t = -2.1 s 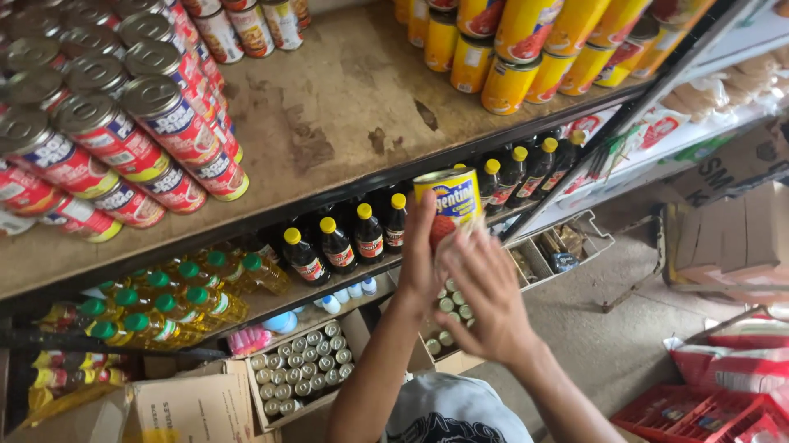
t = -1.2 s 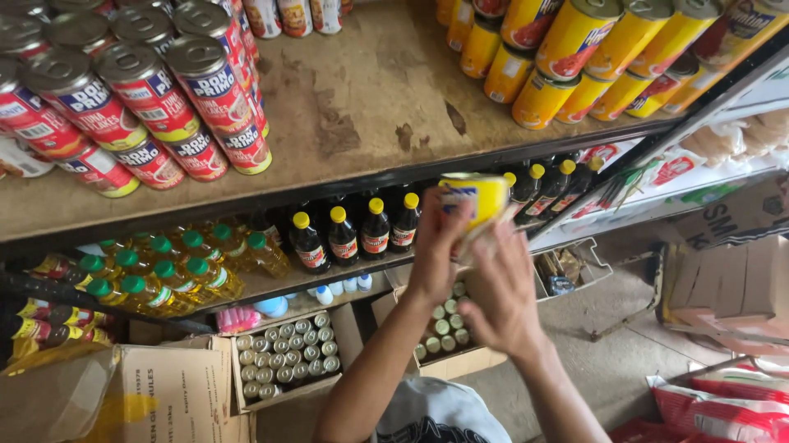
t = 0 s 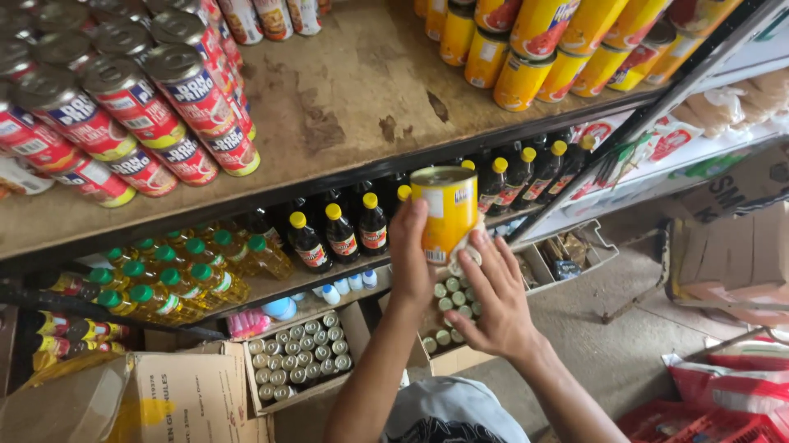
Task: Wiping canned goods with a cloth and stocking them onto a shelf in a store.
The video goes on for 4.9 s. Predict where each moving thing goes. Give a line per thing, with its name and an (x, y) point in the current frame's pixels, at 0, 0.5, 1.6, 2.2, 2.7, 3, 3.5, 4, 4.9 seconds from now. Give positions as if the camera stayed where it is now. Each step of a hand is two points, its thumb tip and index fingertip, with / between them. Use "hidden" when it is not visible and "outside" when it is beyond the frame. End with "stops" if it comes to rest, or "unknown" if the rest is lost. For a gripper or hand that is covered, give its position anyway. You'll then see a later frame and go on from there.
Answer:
yellow Argentina can: (445, 214) (466, 218) (453, 208) (464, 225) (460, 228) (465, 224) (469, 248) (471, 240) (469, 231)
small white cloth: (470, 250) (471, 246) (470, 227) (486, 216) (490, 192) (500, 206) (536, 226) (488, 251) (492, 230)
left hand: (426, 201)/(436, 187) (450, 221)/(454, 207) (428, 197)/(444, 171) (452, 211)/(456, 200) (456, 212)/(467, 188) (443, 207)/(459, 192) (493, 288)/(468, 217) (488, 249)/(472, 197) (493, 244)/(473, 197)
right hand: (443, 320)/(459, 256) (449, 317)/(452, 259) (442, 314)/(453, 251) (469, 292)/(479, 224) (465, 290)/(480, 197) (466, 287)/(501, 207) (549, 238)/(559, 222) (499, 262)/(485, 249) (512, 225)/(501, 230)

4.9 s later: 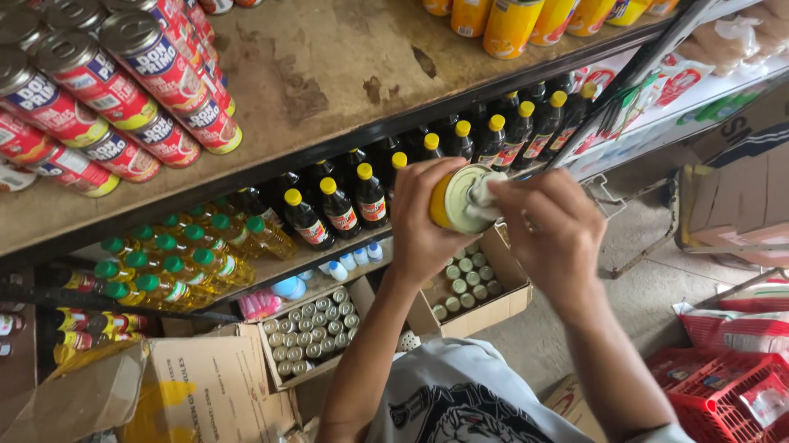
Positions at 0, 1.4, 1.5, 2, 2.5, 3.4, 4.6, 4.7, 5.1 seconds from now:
yellow Argentina can: (462, 199) (470, 208) (467, 206) (436, 172) (441, 188) (439, 171) outside outside outside
small white cloth: (486, 197) (481, 207) (474, 204) (449, 202) (458, 222) (466, 180) (644, 149) (640, 151) (650, 145)
left hand: (488, 212)/(463, 162) (488, 206)/(466, 166) (486, 203)/(463, 165) (391, 164)/(465, 155) (405, 168)/(452, 166) (421, 162)/(452, 161) outside outside outside
right hand: (507, 190)/(495, 196) (494, 202)/(472, 212) (488, 200)/(467, 214) (451, 239)/(442, 237) (470, 234)/(458, 233) (476, 186)/(469, 198) (653, 157)/(642, 149) (644, 166)/(641, 150) (652, 160)/(652, 143)

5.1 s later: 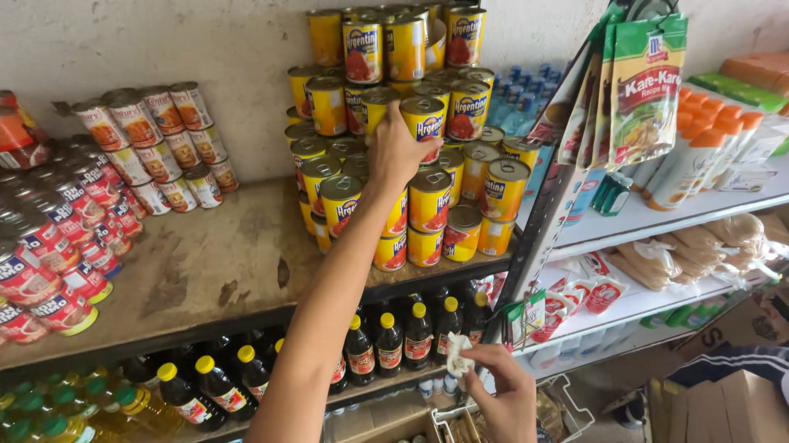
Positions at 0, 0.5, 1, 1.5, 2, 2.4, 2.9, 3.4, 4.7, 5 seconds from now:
yellow Argentina can: hidden hidden hidden hidden (384, 404) (384, 404) (379, 425) (368, 407) (247, 427) (307, 415)
small white cloth: (459, 356) (460, 354) (428, 356) (390, 419) (413, 442) outside outside outside (350, 391) (384, 421)
left hand: (440, 141)/(400, 107) (435, 138)/(396, 99) (411, 392)/(404, 352) (384, 437)/(384, 416) outside/(379, 442) (398, 431)/(380, 417) (400, 436)/(379, 426) (390, 430)/(371, 414) (335, 388)/(347, 368) (352, 374)/(376, 358)
right hand: (460, 372)/(459, 354) (466, 369)/(463, 353) (433, 356)/(437, 349) (371, 432)/(389, 408) outside/(418, 436) outside outside outside/(419, 441) outside/(341, 400) outside/(368, 423)

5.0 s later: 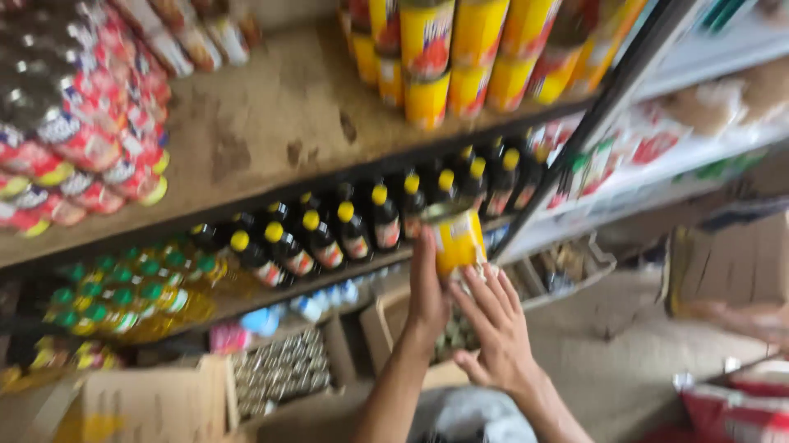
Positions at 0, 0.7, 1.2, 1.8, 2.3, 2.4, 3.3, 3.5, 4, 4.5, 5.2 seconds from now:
yellow Argentina can: (455, 239) (483, 241) (456, 222) (490, 235) (484, 250) (474, 240) (487, 248) (496, 254) (524, 276) (506, 258) (491, 240)
small white cloth: (476, 272) (497, 208) (465, 242) (503, 206) (490, 201) (476, 246) (485, 243) (502, 224) (523, 215) (513, 206) (478, 258)
left hand: (426, 231)/(446, 216) (461, 229)/(461, 206) (416, 214)/(445, 197) (462, 228)/(469, 211) (462, 241)/(468, 205) (443, 234)/(447, 203) (448, 233)/(461, 210) (464, 233)/(470, 211) (489, 252)/(500, 238) (479, 227)/(495, 216) (456, 219)/(475, 208)
right hand: (457, 351)/(456, 276) (476, 337)/(478, 233) (441, 341)/(451, 258) (480, 304)/(483, 223) (483, 297)/(476, 216) (458, 342)/(455, 273) (466, 344)/(463, 270) (482, 321)/(474, 246) (498, 310)/(496, 244) (490, 294)/(493, 222) (468, 330)/(457, 276)

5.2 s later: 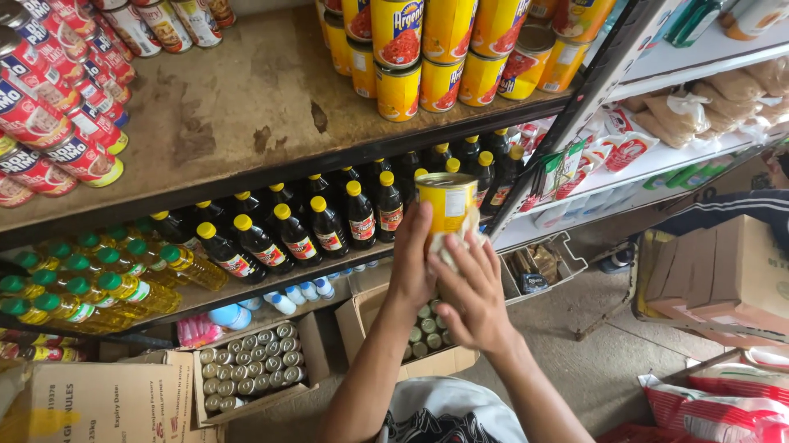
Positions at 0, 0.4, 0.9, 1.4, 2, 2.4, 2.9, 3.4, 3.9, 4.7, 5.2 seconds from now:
yellow Argentina can: (448, 213) (453, 212) (452, 211) (443, 216) (460, 232) (465, 235) (477, 226) (455, 230) (445, 219) (462, 240) (479, 248)
small white cloth: (451, 244) (459, 241) (454, 234) (456, 222) (482, 182) (488, 190) (506, 193) (484, 193) (455, 234) (492, 209) (492, 234)
left hand: (429, 203)/(450, 194) (437, 194)/(456, 195) (431, 201)/(454, 199) (429, 203)/(445, 192) (453, 202)/(480, 205) (462, 224)/(483, 213) (472, 207)/(492, 199) (446, 203)/(485, 199) (421, 206)/(457, 200) (478, 261)/(467, 210) (496, 264)/(487, 212)
right hand: (437, 314)/(430, 261) (441, 312)/(435, 260) (430, 296)/(429, 247) (443, 286)/(441, 234) (461, 274)/(458, 200) (456, 281)/(456, 211) (479, 274)/(480, 208) (452, 282)/(457, 216) (434, 302)/(430, 249) (503, 236)/(495, 224) (500, 230)/(488, 225)

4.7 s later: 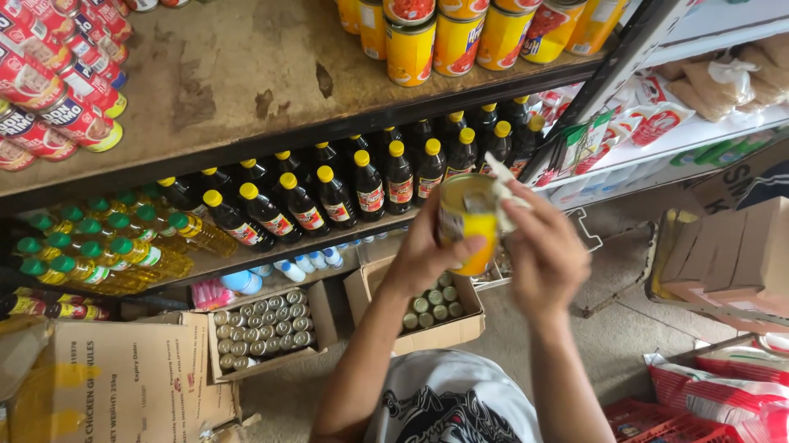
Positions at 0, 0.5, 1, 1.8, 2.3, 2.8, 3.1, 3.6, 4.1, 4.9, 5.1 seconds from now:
yellow Argentina can: (469, 223) (486, 232) (485, 209) (481, 206) (471, 203) (478, 217) (471, 205) (434, 176) (449, 177) (453, 194) (456, 193)
small white cloth: (503, 191) (501, 219) (500, 205) (495, 193) (485, 204) (490, 213) (492, 211) (534, 193) (453, 217) (480, 211) (477, 220)
left hand: (484, 247)/(476, 190) (504, 250)/(497, 195) (497, 217)/(493, 171) (497, 207)/(494, 166) (495, 209)/(476, 164) (500, 227)/(493, 183) (493, 215)/(474, 165) (441, 167)/(436, 153) (423, 153)/(462, 165) (434, 168)/(458, 176) (442, 166)/(469, 174)
right hand: (513, 221)/(505, 207) (511, 215)/(498, 210) (496, 222)/(490, 221) (496, 192)/(495, 191) (501, 209)/(492, 207) (505, 198)/(499, 198) (504, 205)/(494, 211) (548, 190)/(548, 185) (448, 237)/(446, 237) (493, 209)/(485, 214) (490, 218)/(477, 228)

